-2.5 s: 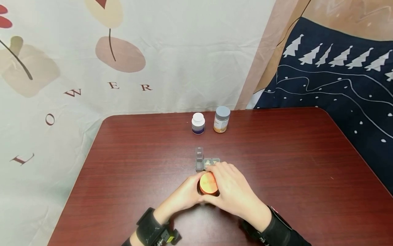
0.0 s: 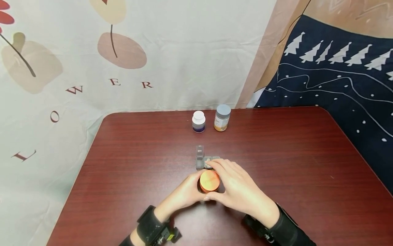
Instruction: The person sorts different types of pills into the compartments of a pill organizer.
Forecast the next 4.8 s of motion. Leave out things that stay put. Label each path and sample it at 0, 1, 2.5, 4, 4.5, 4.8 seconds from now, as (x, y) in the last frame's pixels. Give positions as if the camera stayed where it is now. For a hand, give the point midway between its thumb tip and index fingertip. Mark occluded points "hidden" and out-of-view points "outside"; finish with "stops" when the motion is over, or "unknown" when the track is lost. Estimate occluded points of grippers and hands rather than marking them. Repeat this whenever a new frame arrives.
orange bottle cap: (210, 180) (210, 180) (219, 172) (256, 185) stops
left hand: (216, 186) (216, 186) (218, 188) (209, 186) (194, 162) (197, 157)
right hand: (206, 183) (210, 181) (218, 177) (257, 191) (244, 184) (222, 185)

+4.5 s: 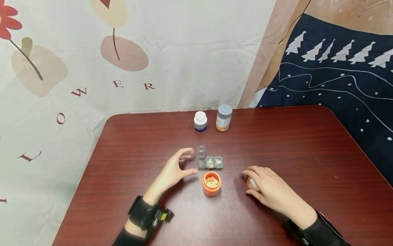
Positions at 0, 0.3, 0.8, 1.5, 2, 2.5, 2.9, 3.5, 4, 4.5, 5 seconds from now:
orange pill bottle: (212, 185) (212, 185) (212, 184) (221, 160) (217, 153) (211, 156) (209, 156) (211, 155) (212, 155) (215, 162) (213, 177)
right hand: (246, 184) (224, 185) (212, 185) (221, 163) (218, 154) (213, 156) (212, 154) (214, 155) (215, 156) (215, 163) (212, 178)

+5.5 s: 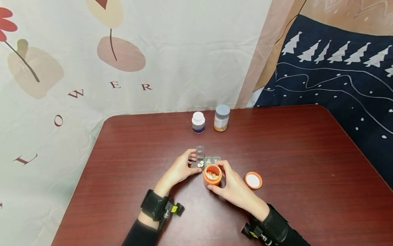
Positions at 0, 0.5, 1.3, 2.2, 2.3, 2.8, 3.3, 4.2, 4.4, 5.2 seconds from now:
orange bottle cap: (253, 180) (253, 180) (253, 181) (240, 170) (235, 167) (222, 159) (213, 167) (212, 174) stops
left hand: (200, 161) (192, 160) (213, 177) stops
right hand: (212, 177) (217, 179) (252, 184) (235, 172) (231, 169) (222, 162) (216, 174) (209, 175) (209, 174) (214, 173)

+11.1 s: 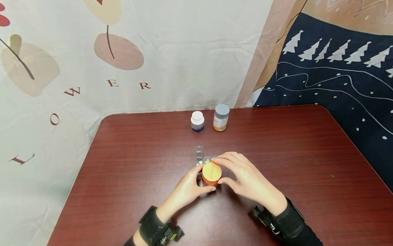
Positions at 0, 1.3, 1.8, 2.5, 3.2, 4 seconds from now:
right hand: (217, 172) (207, 176) (216, 172) (205, 175) stops

